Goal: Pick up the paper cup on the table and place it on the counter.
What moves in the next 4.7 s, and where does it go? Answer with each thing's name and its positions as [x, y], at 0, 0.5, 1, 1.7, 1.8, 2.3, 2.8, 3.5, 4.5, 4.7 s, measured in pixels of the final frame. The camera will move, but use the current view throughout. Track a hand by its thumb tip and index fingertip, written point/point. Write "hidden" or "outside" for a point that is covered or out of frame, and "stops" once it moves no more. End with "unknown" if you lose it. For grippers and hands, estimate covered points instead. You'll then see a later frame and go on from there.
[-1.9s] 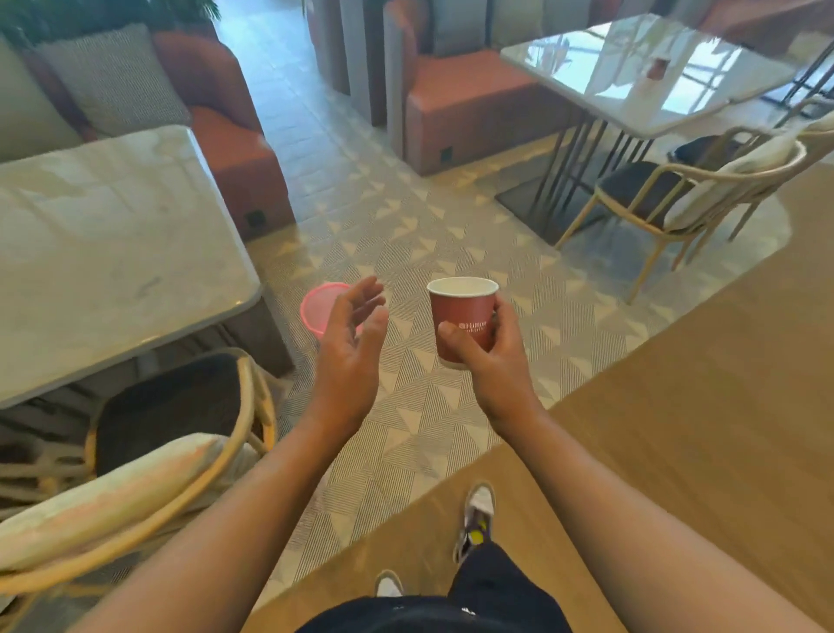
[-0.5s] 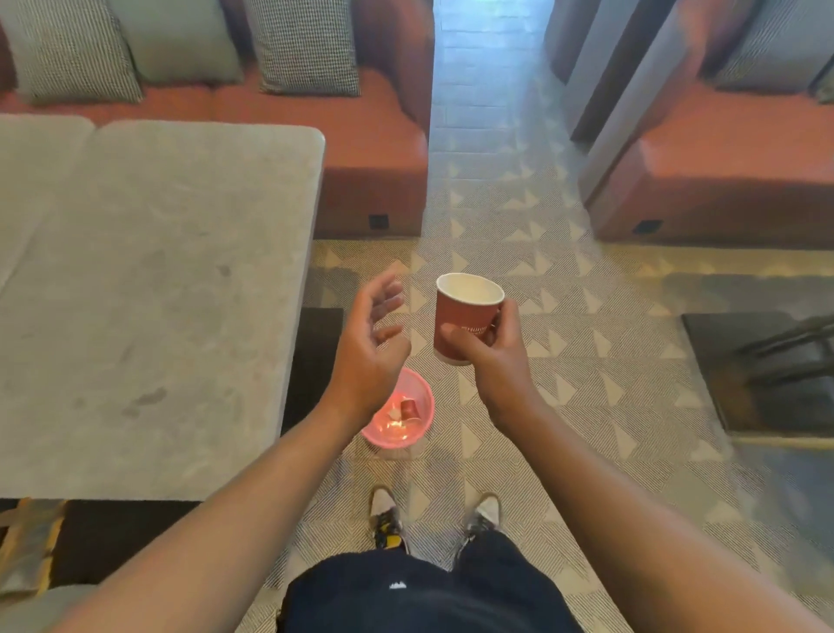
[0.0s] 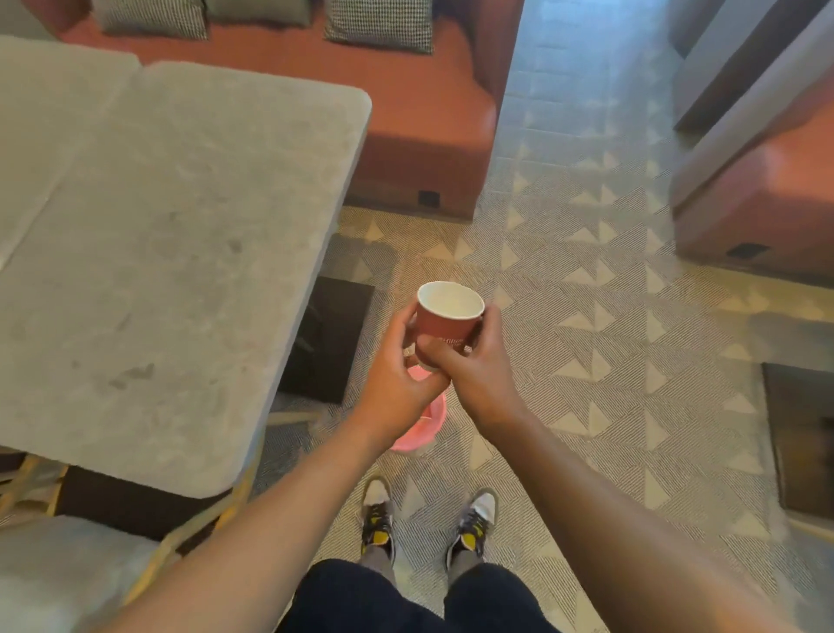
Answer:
red paper cup: [447, 321] [417, 380] [407, 410] [400, 408] [399, 408] hidden hidden hidden hidden hidden
left hand: [453, 363]/[431, 298] [425, 398]/[410, 363] [413, 423]/[400, 408] [408, 413]/[390, 397] [406, 409]/[393, 394] [444, 379]/[438, 357] [551, 390]/[567, 359] outside unknown
right hand: [424, 346]/[455, 307] [444, 371]/[457, 360] [449, 387]/[456, 379] [449, 387]/[458, 378] [450, 386]/[459, 376] [471, 377]/[473, 366] [626, 419]/[635, 394] outside unknown

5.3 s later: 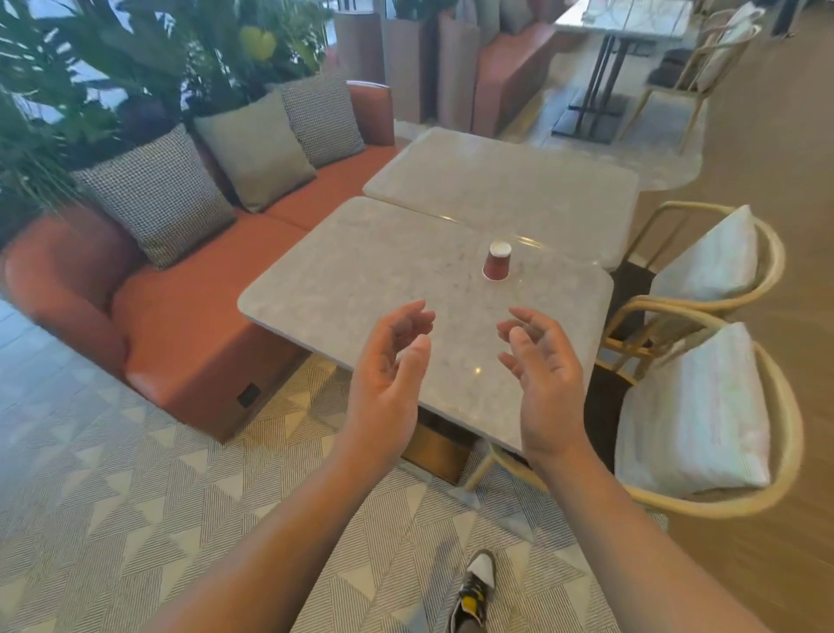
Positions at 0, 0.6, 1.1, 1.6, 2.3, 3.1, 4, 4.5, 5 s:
red paper cup: [496, 261] [496, 261] [496, 261] [491, 260] [607, 246] outside hidden hidden hidden
left hand: [420, 333]/[425, 302] [473, 225]/[475, 209] [459, 199]/[464, 189] [450, 201]/[457, 193] [576, 213]/[588, 210] outside unknown
right hand: [516, 326]/[508, 308] [531, 228]/[536, 217] [487, 238]/[511, 227] [486, 263]/[506, 249] [595, 235]/[629, 231] outside unknown

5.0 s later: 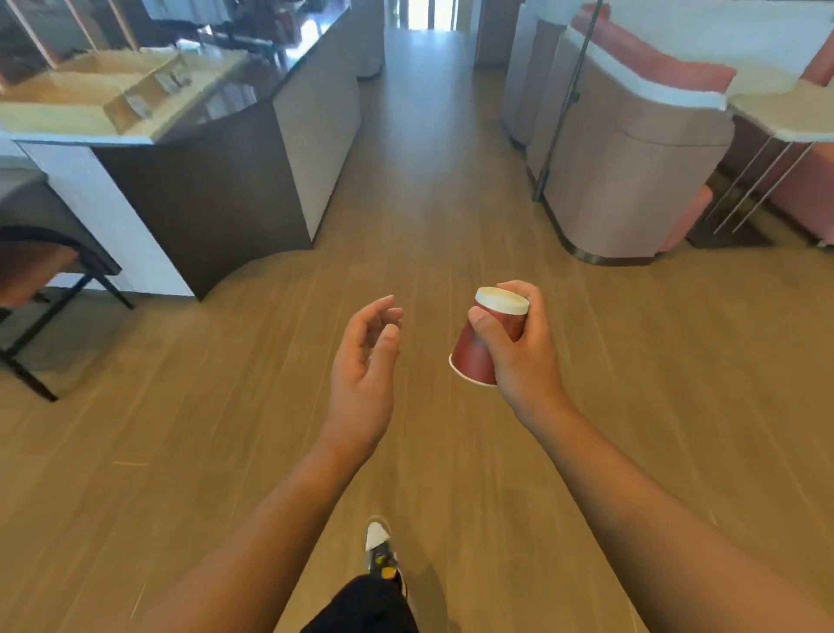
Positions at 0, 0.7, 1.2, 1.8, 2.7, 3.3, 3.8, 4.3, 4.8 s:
red paper cup: [489, 335] [410, 155] [414, 92] [377, 50] [351, 4] outside outside outside outside
left hand: [389, 324]/[392, 299] [358, 123]/[361, 113] [379, 63]/[379, 55] [347, 25]/[346, 22] outside outside outside outside outside
right hand: [473, 311]/[492, 291] [411, 126]/[415, 131] [413, 65]/[415, 76] [373, 29]/[377, 37] outside outside outside outside [276, 5]/outside

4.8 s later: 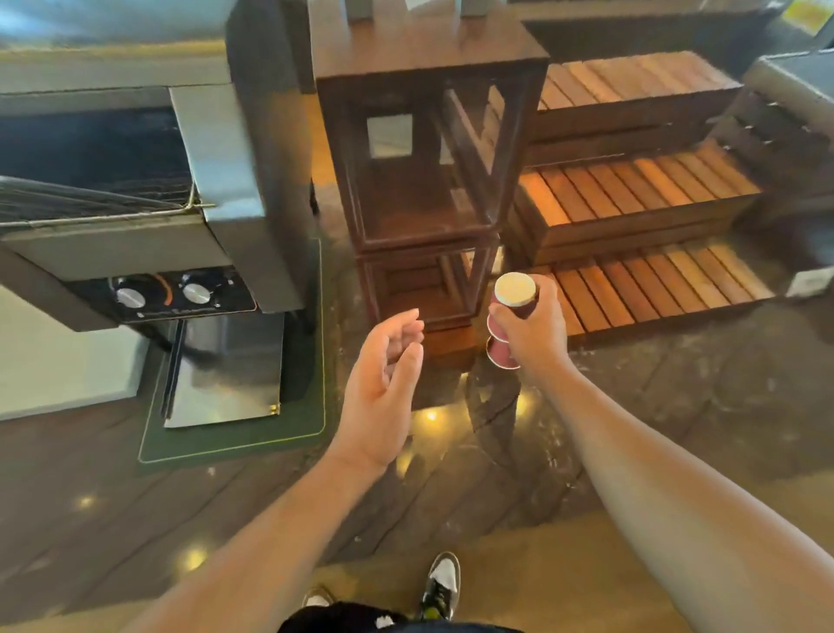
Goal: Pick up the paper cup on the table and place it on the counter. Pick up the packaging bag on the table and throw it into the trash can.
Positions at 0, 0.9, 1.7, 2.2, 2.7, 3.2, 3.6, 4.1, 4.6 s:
red paper cup: [511, 305] [516, 335] [492, 393] hidden hidden hidden hidden hidden hidden
left hand: [418, 343]/[419, 313] [429, 339]/[427, 311] [187, 426]/[190, 378] outside unknown
right hand: [491, 306]/[519, 281] [497, 340]/[528, 309] [314, 342]/[307, 309] outside unknown

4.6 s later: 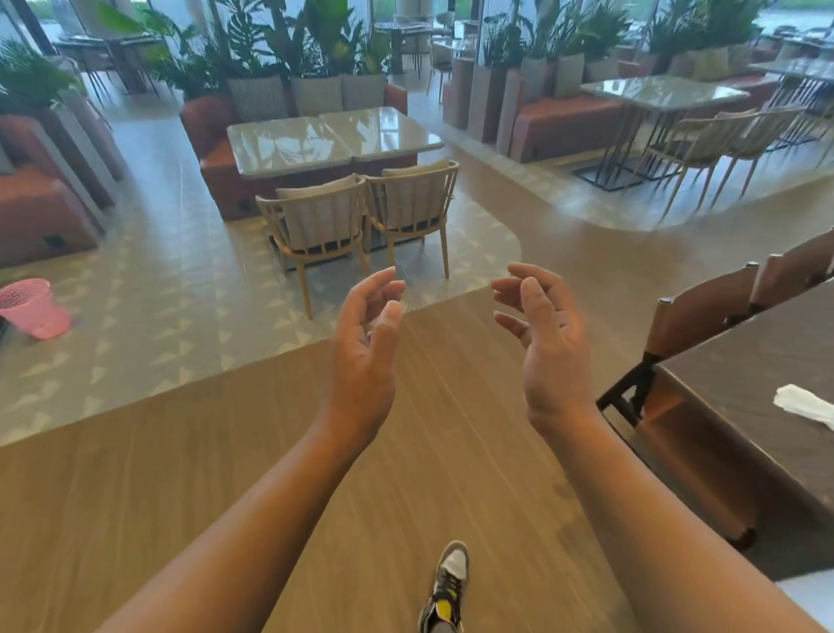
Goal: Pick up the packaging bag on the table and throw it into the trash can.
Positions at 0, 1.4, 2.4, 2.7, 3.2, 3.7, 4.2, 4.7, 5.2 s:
left hand: [393, 299]/[394, 269] [469, 68]/[473, 66] [527, 37]/[528, 37] [529, 26]/[531, 27] [544, 27]/[547, 25] [559, 22]/[561, 19] [555, 22]/[558, 20] [541, 19]/[541, 17] [517, 17]/[517, 13]
right hand: [529, 284]/[506, 271] [506, 62]/[504, 64] [557, 34]/[556, 39] [557, 23]/[555, 27] [567, 25]/[564, 28] [578, 21]/[576, 24] [571, 17]/[570, 21] [556, 15]/[554, 16] [531, 11]/[527, 12]

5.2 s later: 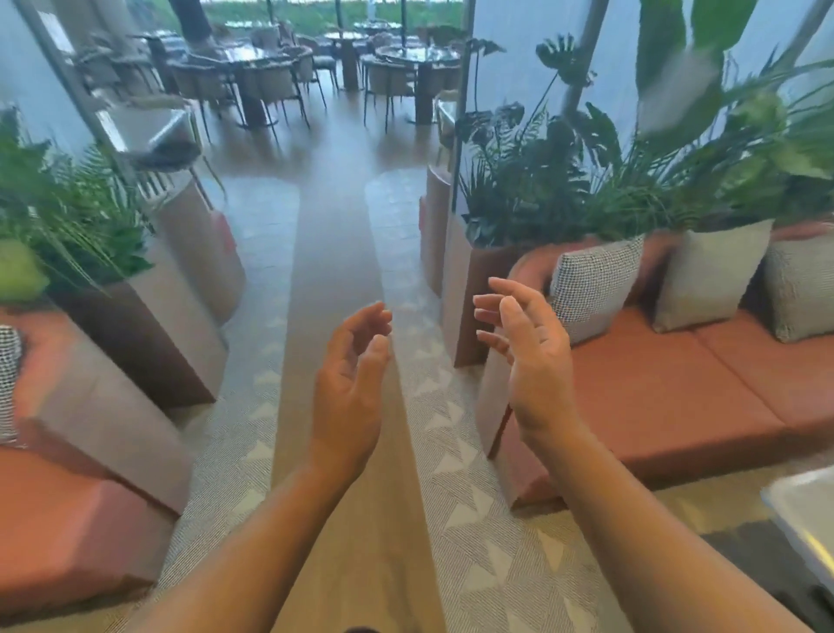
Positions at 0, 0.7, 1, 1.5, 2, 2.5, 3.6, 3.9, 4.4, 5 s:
left hand: [378, 333]/[383, 304] [250, 171]/[250, 160] [256, 137]/[255, 131] [275, 101]/[275, 94] [274, 82]/[276, 77] [304, 62]/[307, 58] [386, 41]/[389, 36] [406, 43]/[411, 41] [455, 47]/[460, 46] [491, 48]/[496, 48]
right hand: [504, 302]/[487, 285] [321, 156]/[317, 160] [312, 128]/[307, 132] [314, 88]/[307, 89] [304, 74]/[300, 74] [335, 64]/[333, 65] [402, 47]/[404, 49] [416, 47]/[421, 51] [463, 48]/[466, 51] [496, 48]/[501, 53]

